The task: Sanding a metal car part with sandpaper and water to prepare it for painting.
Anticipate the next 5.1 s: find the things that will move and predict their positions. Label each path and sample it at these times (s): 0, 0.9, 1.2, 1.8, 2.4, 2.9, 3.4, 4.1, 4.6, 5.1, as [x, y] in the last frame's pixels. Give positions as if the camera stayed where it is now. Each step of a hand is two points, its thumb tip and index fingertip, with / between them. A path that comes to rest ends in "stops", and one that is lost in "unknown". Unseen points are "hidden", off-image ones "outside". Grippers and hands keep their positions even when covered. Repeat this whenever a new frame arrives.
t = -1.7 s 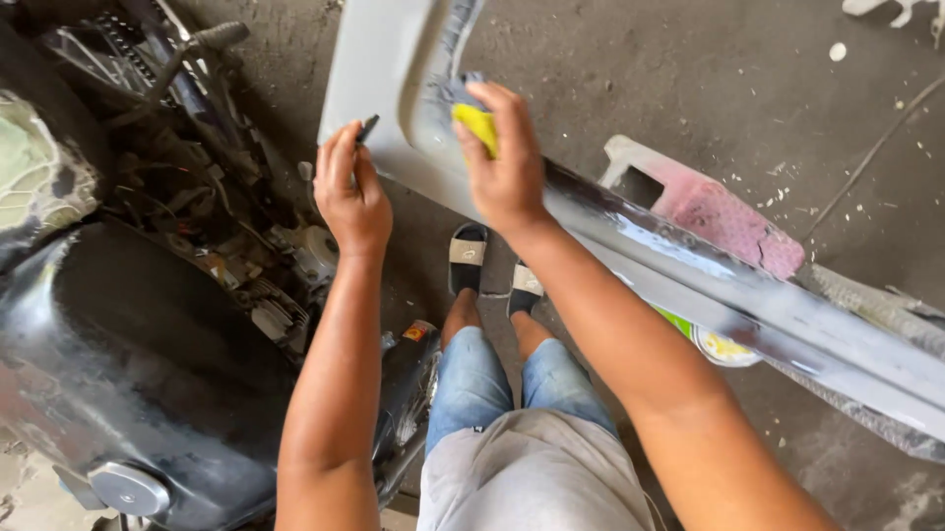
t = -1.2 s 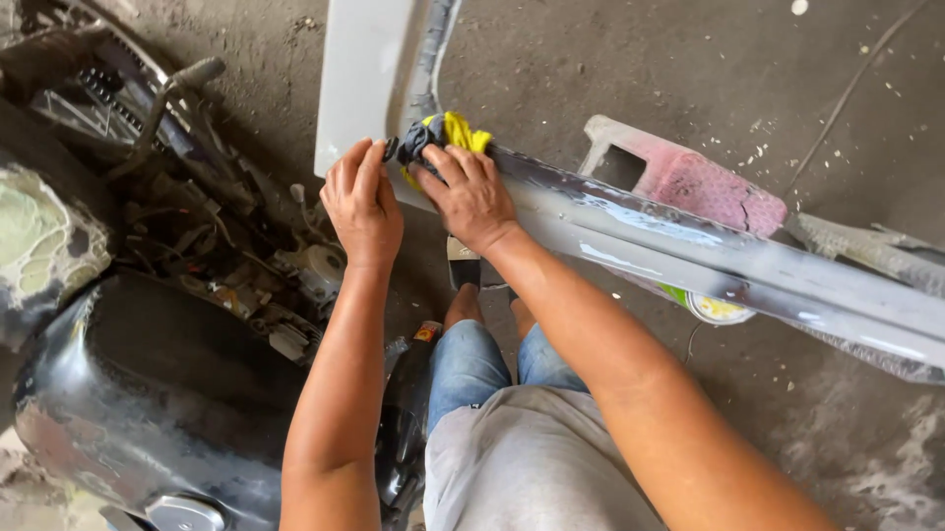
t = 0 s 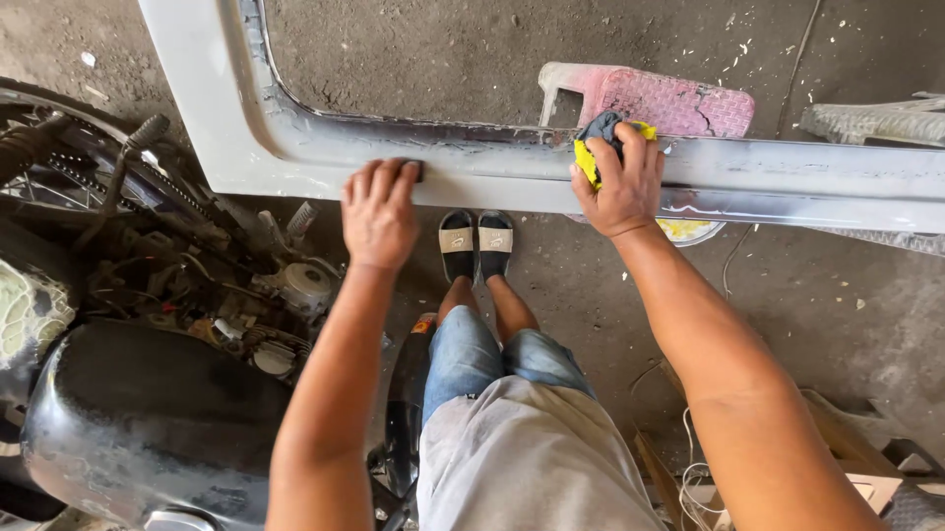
yellow and gray rag: [610, 142] [603, 131] [603, 129] [594, 134] [453, 158] [464, 157] stops
small dark sandpaper piece: [409, 170] [479, 180] [417, 177] [408, 180] [399, 201] [397, 198] [384, 195] [349, 198] [328, 202] [324, 205]
left hand: [402, 190]/[410, 160] [455, 204]/[478, 176] [409, 209]/[416, 175] [401, 209]/[406, 176] [400, 224]/[396, 197] [397, 224]/[399, 194] [408, 228]/[409, 197] [354, 230]/[351, 195] [331, 232]/[319, 202] [333, 234]/[316, 211]
right hand: [572, 170]/[588, 142] [567, 159]/[586, 125] [565, 157]/[584, 123] [561, 159]/[580, 125] [425, 194]/[416, 162] [434, 191]/[425, 157] [437, 190]/[432, 155] stops

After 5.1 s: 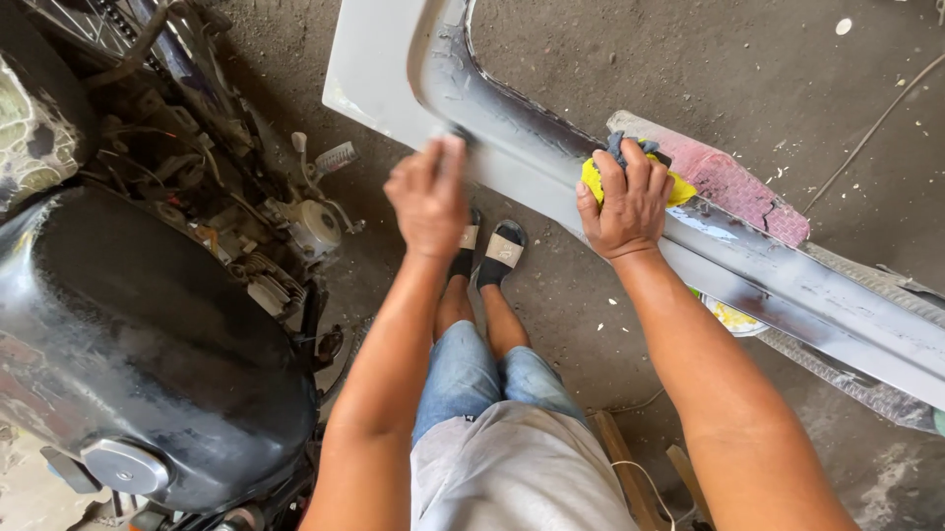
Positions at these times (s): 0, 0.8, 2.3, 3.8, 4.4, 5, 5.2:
yellow and gray rag: [629, 167] [627, 165] [598, 163] [576, 170] [574, 175] [577, 180] [583, 188]
small dark sandpaper piece: [458, 136] [561, 213] [474, 160] [407, 112] [405, 119] [366, 39] outside
left hand: [444, 168]/[452, 138] [507, 223]/[534, 191] [444, 201]/[467, 158] [402, 149]/[393, 114] [390, 152]/[392, 116] [364, 74]/[355, 29] [355, 25]/outside
right hand: [577, 185]/[597, 154] [575, 184]/[594, 153] [557, 182]/[575, 147] [537, 190]/[554, 156] [534, 192]/[552, 158] [536, 196]/[552, 166] [542, 203]/[550, 171]

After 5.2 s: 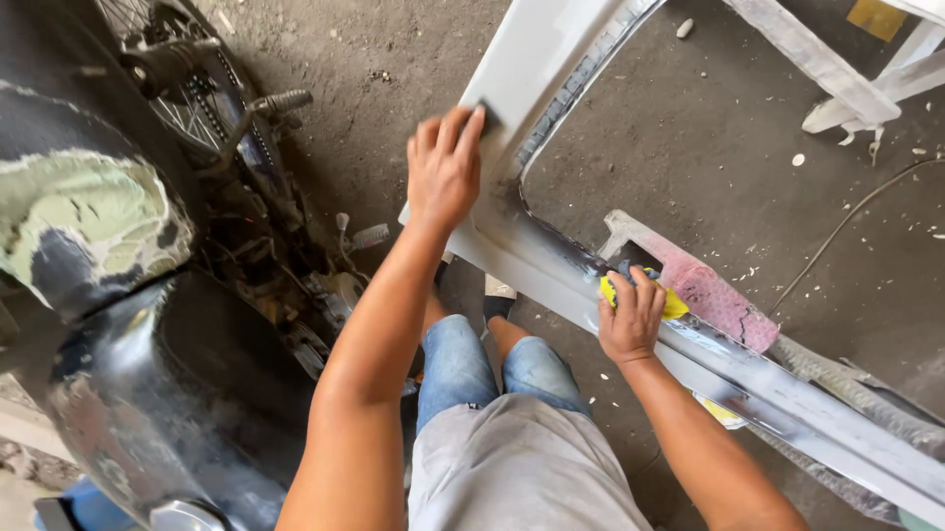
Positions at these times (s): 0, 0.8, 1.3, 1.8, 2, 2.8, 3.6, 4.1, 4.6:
yellow and gray rag: [638, 292] [544, 131] [600, 38] [545, 232] [541, 240] [538, 246] [537, 246] [533, 249] [530, 243]
small dark sandpaper piece: [484, 117] [481, 236] [480, 239] [527, 174] [596, 85] [548, 213] [655, 87] [623, 125] [553, 165]
left hand: [471, 153]/[476, 114] [463, 261]/[475, 232] [465, 259]/[476, 232] [510, 197]/[527, 167] [569, 113]/[592, 80] [523, 225]/[553, 203] [621, 106]/[648, 89] [588, 138]/[623, 118] [521, 175]/[551, 156]
right hand: [598, 299]/[610, 274] [513, 155]/[518, 125] [573, 57]/[584, 16] [529, 262]/[535, 232] [526, 272]/[532, 243] [520, 277]/[526, 254] [522, 277]/[527, 250] [519, 276]/[525, 251] [514, 270]/[522, 245]

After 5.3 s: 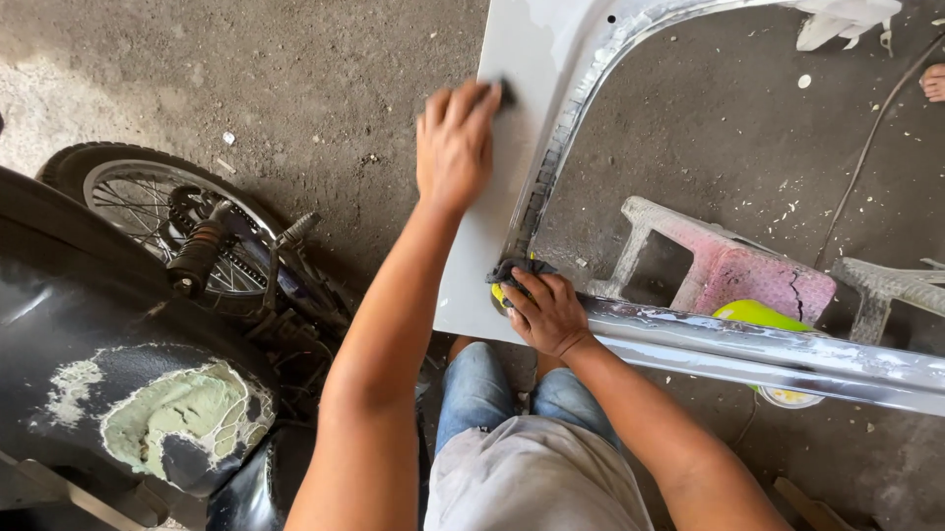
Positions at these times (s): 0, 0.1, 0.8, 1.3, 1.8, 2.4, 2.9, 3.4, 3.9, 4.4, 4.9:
yellow and gray rag: [515, 279] [517, 279] [516, 278] [519, 281] [521, 281] [530, 275] [524, 279] [518, 278] [528, 276] [468, 173] [453, 237]
small dark sandpaper piece: [502, 94] [502, 70] [524, 179] [556, 77] [541, 144] [525, 207] [545, 122] [542, 77] [519, 163] [448, 268] [446, 288]
left hand: [481, 124]/[492, 86] [480, 115]/[495, 75] [502, 209]/[526, 174] [526, 118]/[546, 76] [537, 175]/[542, 154] [520, 215]/[513, 198] [542, 137]/[535, 116] [540, 92]/[533, 73] [514, 170]/[508, 156] [446, 272]/[432, 256] [452, 304]/[443, 286]
right hand: [515, 310]/[505, 287] [514, 311]/[506, 287] [513, 311]/[504, 288] [517, 312]/[507, 289] [518, 311]/[507, 291] [518, 307]/[509, 286] [519, 308]/[509, 289] [515, 308]/[503, 288] [546, 300]/[530, 272] [468, 201]/[459, 168] [453, 263]/[433, 246]

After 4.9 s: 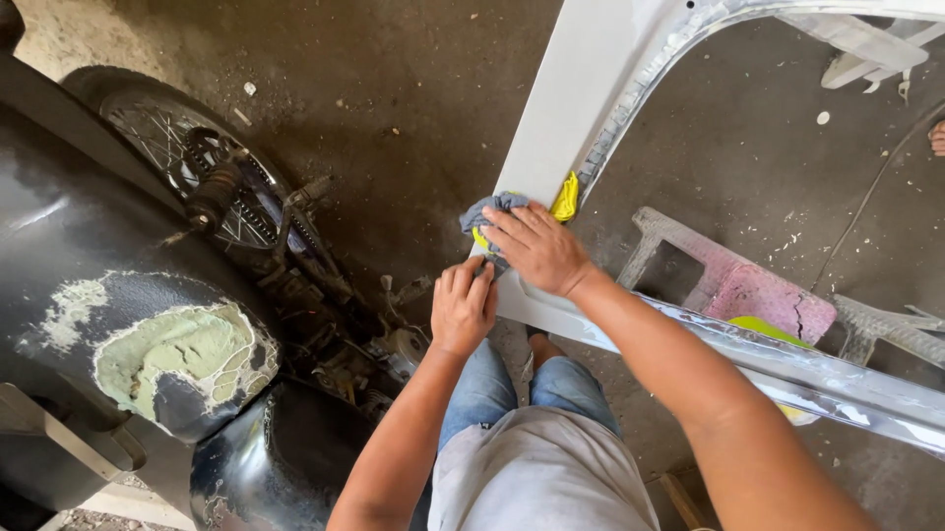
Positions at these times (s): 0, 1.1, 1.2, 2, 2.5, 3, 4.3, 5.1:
yellow and gray rag: [514, 214] [534, 269] [537, 270] [697, 340] [764, 353] [771, 349] [881, 377] [876, 402]
small dark sandpaper piece: [492, 265] [475, 287] [463, 284] [547, 279] [591, 296] [632, 312] [776, 351] [806, 376]
left hand: [493, 284]/[490, 263] [475, 309]/[468, 288] [468, 304]/[456, 286] [547, 300]/[539, 284] [601, 319]/[596, 308] [641, 328]/[645, 317] [755, 368]/[769, 358] [804, 385]/[802, 366]
right hand: [506, 242]/[491, 219] [544, 299]/[522, 284] [545, 297]/[522, 283] [680, 372]/[682, 343] [737, 376]/[748, 353] [741, 371]/[753, 349] [839, 391]/[862, 373] [873, 407]/[886, 384]

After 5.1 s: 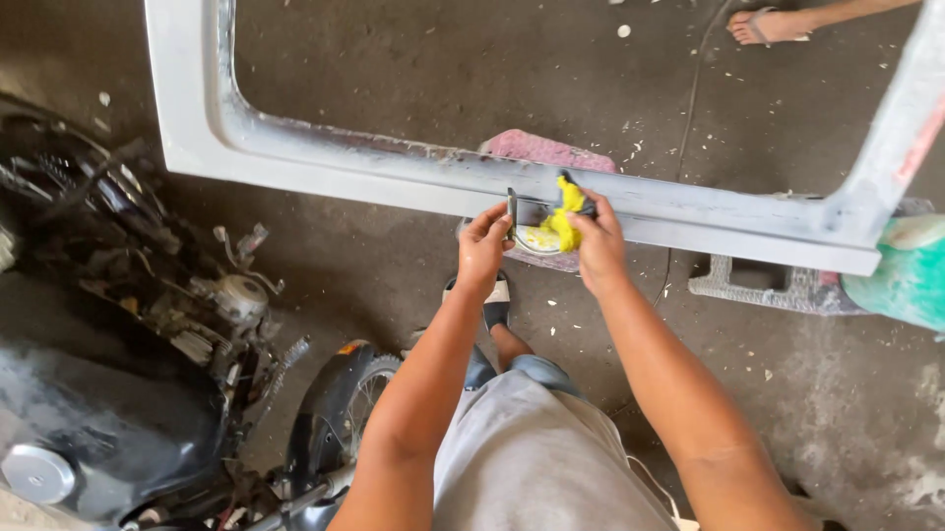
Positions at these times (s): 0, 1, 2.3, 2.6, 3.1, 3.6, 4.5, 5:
yellow and gray rag: [569, 211] [797, 323] outside outside [931, 284] outside outside outside
small dark sandpaper piece: [511, 211] [761, 310] outside outside outside outside outside outside
left hand: [506, 218]/[508, 204] [759, 320]/[767, 303] outside outside [923, 278]/[917, 265] [820, 282]/[809, 277] outside outside
right hand: [570, 218]/[576, 192] [777, 336]/[803, 316] outside outside outside outside outside outside

